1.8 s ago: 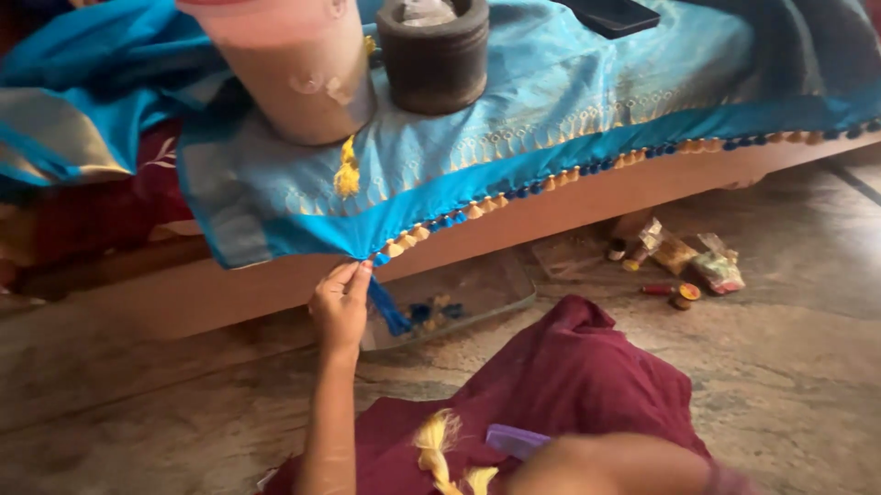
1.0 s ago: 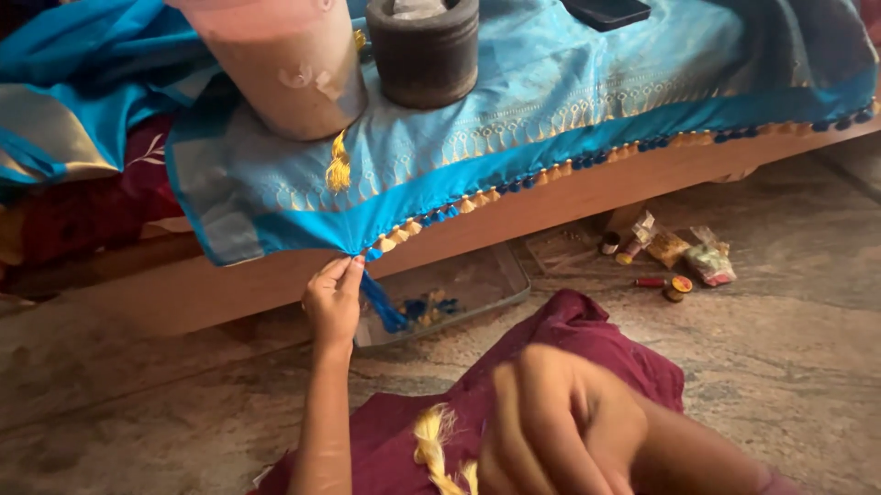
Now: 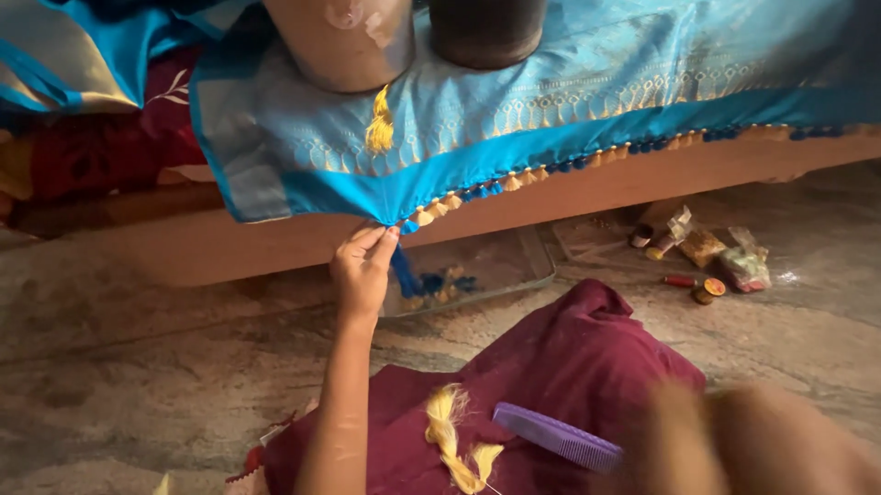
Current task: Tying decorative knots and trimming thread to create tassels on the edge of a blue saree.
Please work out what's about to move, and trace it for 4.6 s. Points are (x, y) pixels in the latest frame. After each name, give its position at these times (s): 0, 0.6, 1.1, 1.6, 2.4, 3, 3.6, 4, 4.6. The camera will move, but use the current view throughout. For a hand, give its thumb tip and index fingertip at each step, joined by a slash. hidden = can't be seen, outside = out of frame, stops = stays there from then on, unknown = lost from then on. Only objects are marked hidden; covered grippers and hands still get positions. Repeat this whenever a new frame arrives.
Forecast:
blue silk thread bundle with needle: (403, 269) (428, 284) (421, 252) (421, 262) (422, 279) (418, 279) (415, 279) (415, 282) (414, 288)
thin gold tying thread: (470, 274) (414, 238) hidden hidden hidden hidden hidden hidden hidden
left hand: (393, 230)/(393, 228) (407, 238)/(418, 237) (413, 234)/(416, 237) (406, 234)/(403, 231) (402, 240)/(411, 239) (398, 241)/(396, 238) (403, 239)/(406, 238) (402, 237)/(396, 234) (399, 240)/(402, 242)

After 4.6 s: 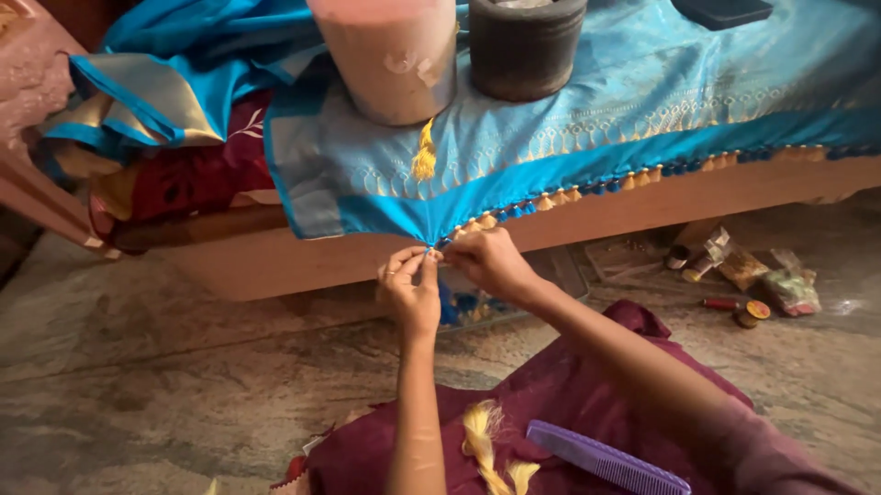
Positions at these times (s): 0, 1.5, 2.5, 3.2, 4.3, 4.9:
blue silk thread bundle with needle: (446, 300) (452, 285) (446, 276) (441, 280) (442, 284) (442, 287)
left hand: (432, 254)/(435, 256) (441, 246)/(431, 238) (423, 232)/(422, 229) (420, 229)/(423, 232) (422, 240)/(419, 243) (417, 239)/(417, 242)
right hand: (448, 259)/(449, 255) (443, 230)/(440, 237) (437, 227)/(437, 220) (431, 239)/(430, 228) (443, 242)/(443, 244) (443, 250)/(444, 249)

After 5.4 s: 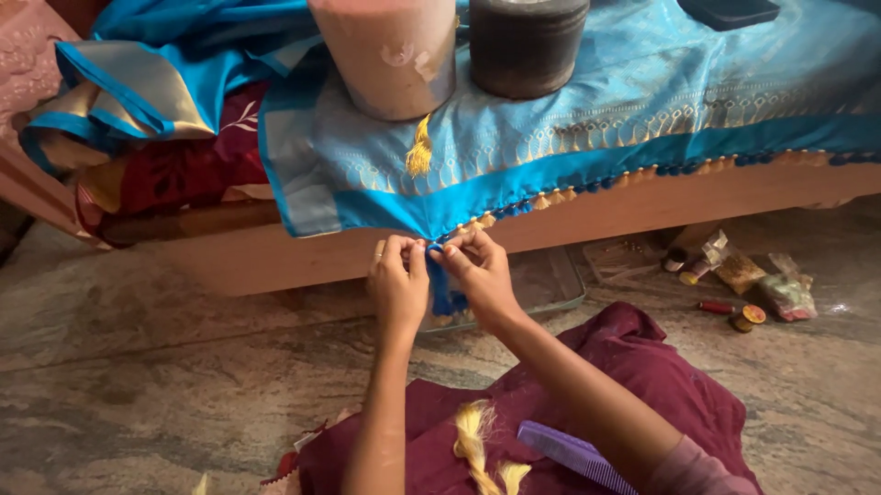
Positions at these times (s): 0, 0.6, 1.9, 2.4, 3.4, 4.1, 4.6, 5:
blue silk thread bundle with needle: (439, 283) (444, 286) (450, 280) (450, 280) (450, 280) (460, 276) (454, 263) (461, 281)
thin gold tying thread: (428, 243) (430, 245) hidden (436, 235) (445, 229) hidden hidden hidden
left hand: (420, 242)/(414, 248) (420, 238)/(417, 247) (426, 231)/(422, 233) (426, 232)/(427, 235) (426, 212)/(436, 246) (438, 239)/(432, 216) (434, 234)/(429, 241) (421, 243)/(422, 241)
right hand: (448, 247)/(448, 247) (449, 246)/(448, 247) (448, 233)/(447, 224) (446, 239)/(446, 233) (460, 222)/(462, 222) (506, 346)/(503, 343) outside outside

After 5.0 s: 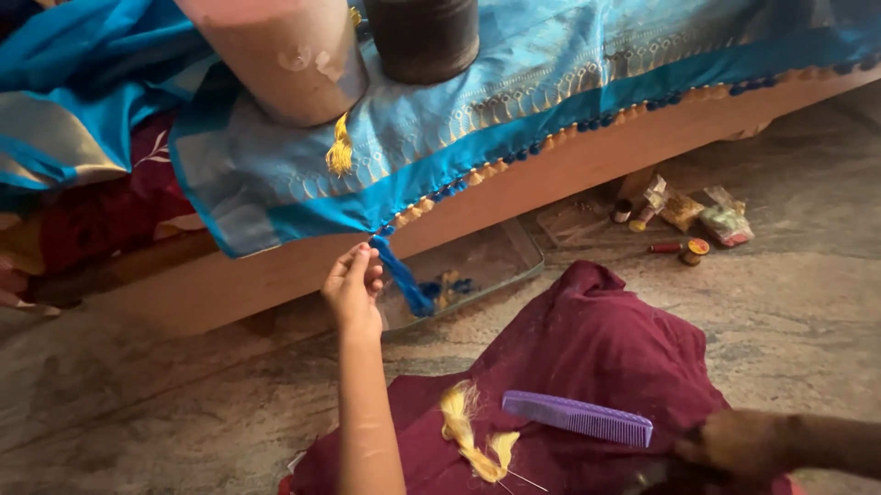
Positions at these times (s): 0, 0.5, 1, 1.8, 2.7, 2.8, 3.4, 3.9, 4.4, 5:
blue silk thread bundle with needle: (402, 278) (402, 278) (402, 278) (399, 271) (397, 293) (396, 293) (395, 277) (404, 303) (395, 293) (397, 295)
black-handled scissors: hidden (481, 296) (472, 285) (527, 286) (489, 226) (486, 226) (518, 236) (497, 225) (465, 231) (469, 234)
left hand: (362, 250)/(363, 247) (358, 249)/(358, 247) (363, 253)/(366, 251) (382, 241)/(391, 243) (386, 254)/(402, 251) (386, 253)/(401, 251) (381, 238)/(395, 246) (387, 250)/(403, 250) (385, 256)/(400, 252) (388, 259)/(404, 257)
right hand: (705, 472)/(701, 458) (511, 319)/(531, 331) (499, 305)/(526, 318) (555, 316)/(563, 306) (527, 256)/(544, 224) (524, 255)/(540, 224) (563, 271)/(583, 243) (537, 260)/(561, 224) (502, 262)/(514, 230) (515, 270)/(525, 236)

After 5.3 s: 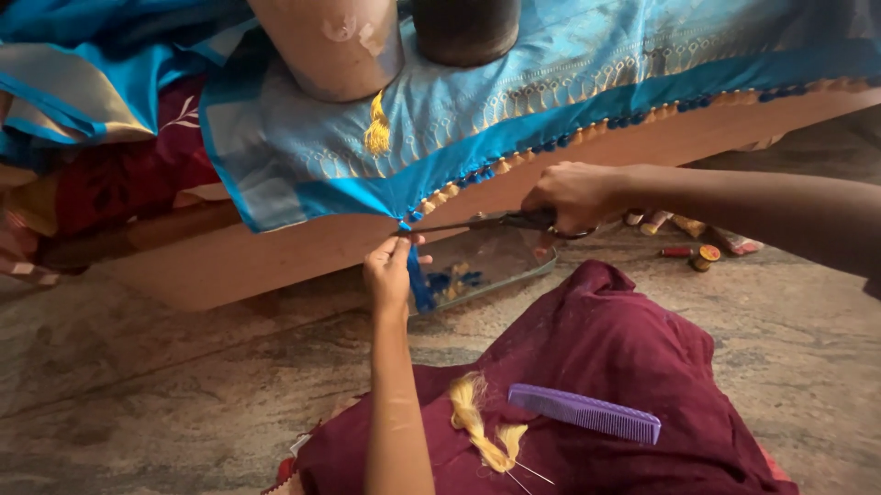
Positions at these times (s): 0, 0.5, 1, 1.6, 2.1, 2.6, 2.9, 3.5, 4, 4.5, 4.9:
blue silk thread bundle with needle: (417, 279) (401, 266) (439, 267) (559, 319) (579, 331) (548, 330) stops
black-handled scissors: (493, 221) (601, 338) hidden hidden hidden hidden hidden hidden hidden hidden hidden
thin gold tying thread: hidden (384, 237) (412, 230) hidden hidden hidden hidden hidden hidden hidden hidden
left hand: (403, 235)/(417, 236) (385, 241)/(396, 237) (409, 234)/(424, 234) (374, 257)/(374, 253) (351, 229)/(357, 221) (389, 216)/(394, 216) (384, 221)/(386, 219) (384, 223)/(385, 220) (379, 216)/(382, 211) (373, 200)/(380, 200) (339, 195)/(379, 179)
right hand: (538, 252)/(543, 233) (601, 376)/(608, 350) (483, 345)/(487, 312) (599, 324)/(602, 326) (630, 365)/(608, 331) (446, 245)/(438, 239) (429, 228)/(419, 227) (405, 216)/(404, 214) (410, 227)/(412, 217) (496, 153)/(488, 159) (506, 153)/(502, 161)

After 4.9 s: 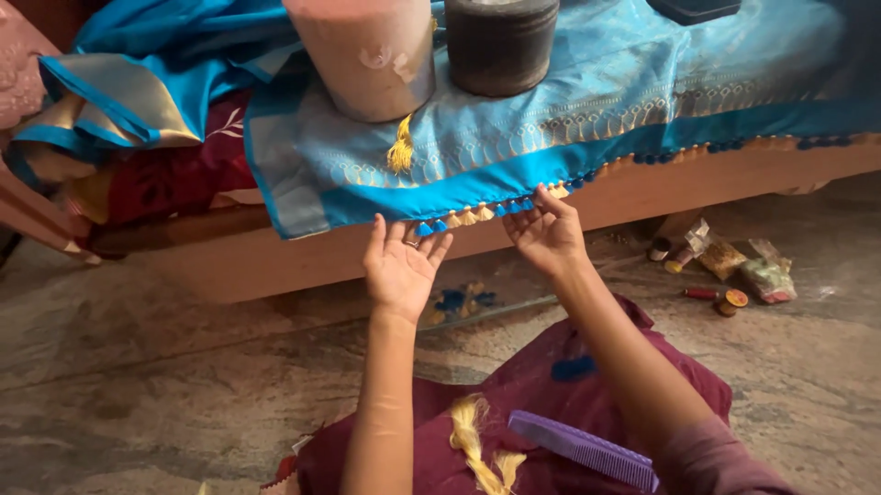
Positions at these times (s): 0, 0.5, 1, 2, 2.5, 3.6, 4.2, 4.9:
blue silk thread bundle with needle: (578, 367) (578, 367) (616, 365) (488, 341) (442, 304) (435, 296) (437, 296) (436, 306)
left hand: (376, 216)/(415, 202) (357, 219)/(398, 194) (379, 231)/(417, 214) (400, 239)/(403, 248) (408, 236)/(414, 246) stops
right hand: (543, 183)/(538, 191) (558, 246)/(553, 243) (679, 394)/(664, 382) (457, 302)/(454, 290) (430, 259)/(426, 259) (423, 253)/(419, 249) (432, 264)/(433, 254) (435, 264)/(435, 256)

